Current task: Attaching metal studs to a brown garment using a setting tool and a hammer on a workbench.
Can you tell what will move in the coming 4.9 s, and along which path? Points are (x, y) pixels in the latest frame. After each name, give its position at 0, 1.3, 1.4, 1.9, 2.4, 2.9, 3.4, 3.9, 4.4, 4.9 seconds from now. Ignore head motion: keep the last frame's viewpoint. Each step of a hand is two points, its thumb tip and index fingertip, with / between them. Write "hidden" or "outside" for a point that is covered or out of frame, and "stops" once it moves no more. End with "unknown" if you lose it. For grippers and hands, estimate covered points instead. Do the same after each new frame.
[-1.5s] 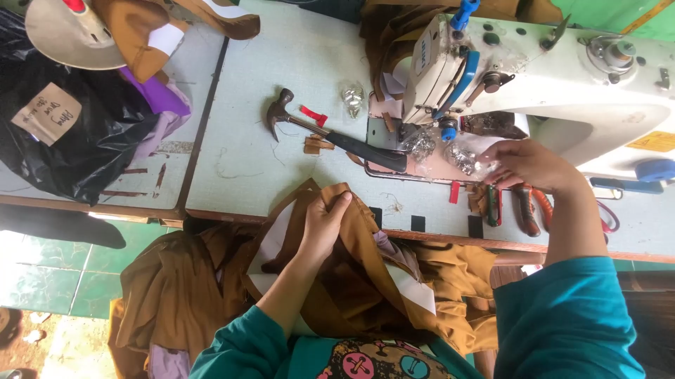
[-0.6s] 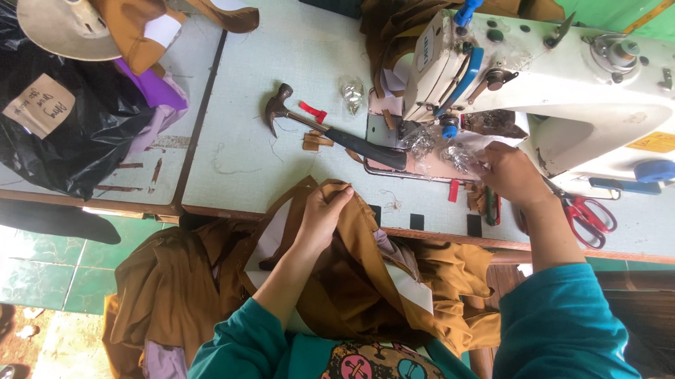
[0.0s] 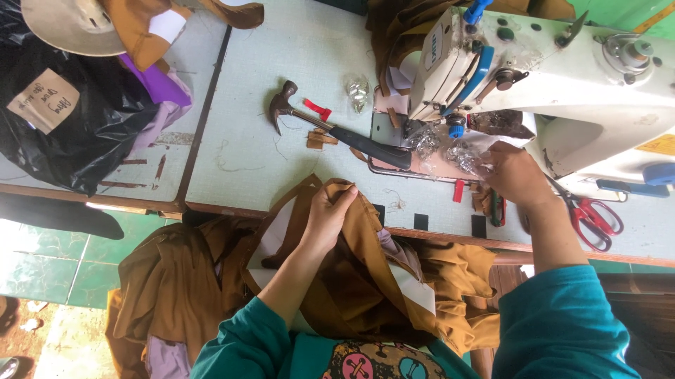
brown garment with white lining: (346, 263) (346, 271) (346, 272) (347, 273) (348, 274) (345, 277) (343, 276) (343, 274) (341, 272) (338, 270)
small metal stud: hidden (375, 198) (374, 198) (372, 200) (366, 195) (372, 225) (360, 228) (368, 231) (361, 224) (353, 232)
left hand: (354, 189)/(353, 193) (369, 203)/(373, 193) (370, 202)/(372, 193) (365, 196)/(365, 194) (368, 200)/(365, 194) (355, 217)/(344, 172) (352, 216)/(344, 174) (352, 211)/(357, 182) (351, 206)/(352, 203) (356, 204)/(349, 193)
right hand: (478, 169)/(477, 163) (382, 202)/(372, 200) (381, 201)/(373, 199) (375, 196)/(373, 179) (370, 196)/(369, 198) (374, 233)/(371, 239) (354, 230)/(357, 230) (372, 234)/(373, 242) (362, 225)/(367, 226) (356, 224)/(353, 224)

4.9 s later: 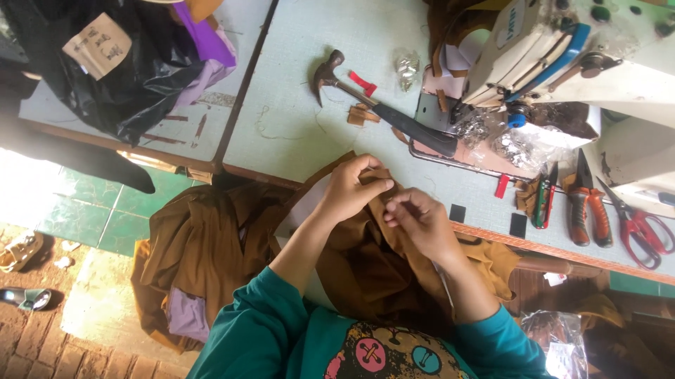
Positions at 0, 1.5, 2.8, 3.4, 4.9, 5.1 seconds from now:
brown garment with white lining: (367, 251) (368, 254) (371, 258) (372, 260) (382, 274) (383, 276)
small metal stud: (387, 214) (388, 195) (391, 197) (393, 202) (414, 208) (416, 210)
left hand: (393, 186)/(386, 174) (382, 193)/(381, 159) (387, 196)/(384, 166) (384, 200)/(387, 167) (410, 208)/(399, 171) (411, 209)/(398, 183)
right hand: (391, 206)/(387, 206) (386, 195)/(390, 197) (394, 202)/(399, 200) (399, 205)/(402, 204) (419, 211)/(429, 213) (421, 212)/(432, 216)

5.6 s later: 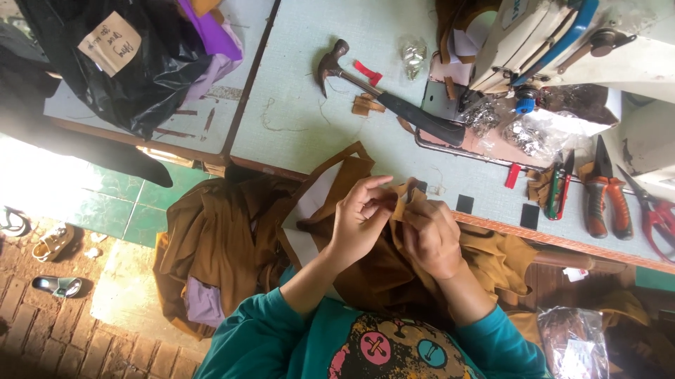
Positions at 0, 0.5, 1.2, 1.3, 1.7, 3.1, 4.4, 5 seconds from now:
brown garment with white lining: (380, 261) (375, 252) (376, 255) (377, 255) (375, 253) (365, 260) (367, 254) (372, 254)
small metal stud: (406, 191) (396, 183) (393, 188) (394, 188) hidden (366, 226) (397, 184) (390, 202)
left hand: (392, 204)/(390, 176) (390, 187)/(390, 186) (385, 190)/(388, 194) (387, 191)/(390, 196) (371, 184)/(378, 190) (385, 188)/(377, 180) (381, 178)/(381, 179) (395, 185)/(394, 187)
right hand: (406, 211)/(404, 216) (397, 188)/(412, 178) (395, 192)/(402, 190) (396, 193)/(402, 190) (392, 218)/(397, 217) (364, 226)/(377, 227) (399, 186)/(397, 190) (390, 206)/(393, 202)

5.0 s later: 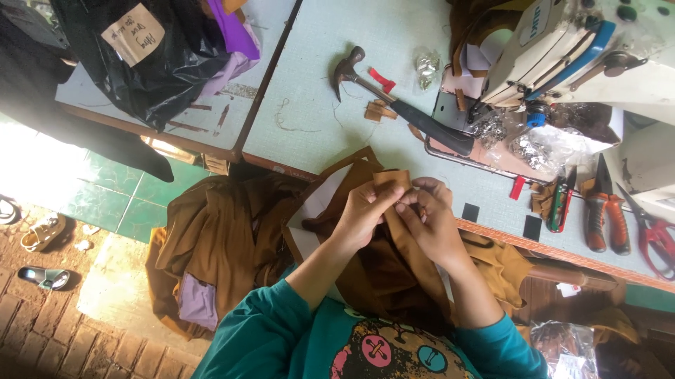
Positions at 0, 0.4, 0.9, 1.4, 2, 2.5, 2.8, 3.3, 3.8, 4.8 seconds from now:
left hand: (406, 188)/(404, 190) (404, 194)/(395, 194) (405, 191)/(400, 174) (403, 183)/(398, 171) (405, 181)/(397, 169) (375, 173)/(380, 178) (387, 182)/(385, 175) (388, 188)/(382, 173) (393, 185)/(385, 170) (405, 189)/(401, 177)
right hand: (399, 208)/(403, 205) (393, 214)/(395, 215) (402, 208)/(406, 209) (402, 203)/(404, 205) (411, 204)/(413, 205) (385, 220)/(393, 217) (378, 221)/(384, 221) (389, 221)/(396, 220) (392, 225)/(399, 224) (411, 201)/(412, 202)

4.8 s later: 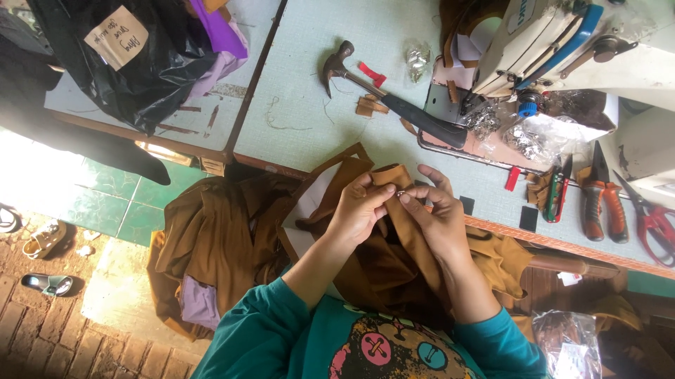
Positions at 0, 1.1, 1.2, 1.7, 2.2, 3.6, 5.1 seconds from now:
brown garment with white lining: (376, 253) (376, 256) (376, 255) (379, 256) (380, 256) (383, 260) (393, 264)
small metal stud: (401, 193) (405, 194) (405, 194) (409, 197) (407, 197) (412, 201) (435, 205)
left hand: (397, 185)/(393, 173) (401, 197)/(397, 168) (400, 197)/(396, 168) (406, 199)/(401, 173) (409, 193)/(405, 167) (408, 204)/(409, 188) (426, 206)/(427, 168)
right hand: (403, 198)/(404, 198) (405, 199)/(407, 198) (404, 199)/(405, 199) (407, 200)/(409, 200) (410, 203)/(411, 201) (410, 205)/(432, 194) (434, 207)/(445, 210)

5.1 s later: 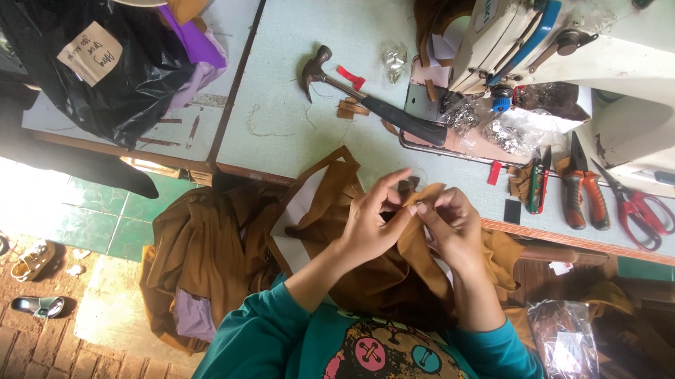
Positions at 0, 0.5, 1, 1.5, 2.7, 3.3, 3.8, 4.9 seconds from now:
brown garment with white lining: (380, 265) (380, 262) (377, 256) (369, 264) (363, 257) (363, 259) (366, 255) (372, 242)
left hand: (409, 206)/(407, 168) (424, 206)/(417, 203) (411, 204)/(415, 196) (397, 213)/(374, 171) (392, 199)/(393, 185) (390, 200)/(390, 187) (402, 199)/(395, 186) (417, 175)/(411, 175)
right hand: (418, 206)/(427, 209) (434, 211)/(444, 201) (415, 211)/(427, 202) (398, 201)/(399, 204) (400, 195)/(396, 200) (405, 191)/(399, 200) (394, 195)/(392, 193) (595, 127)/(589, 120)

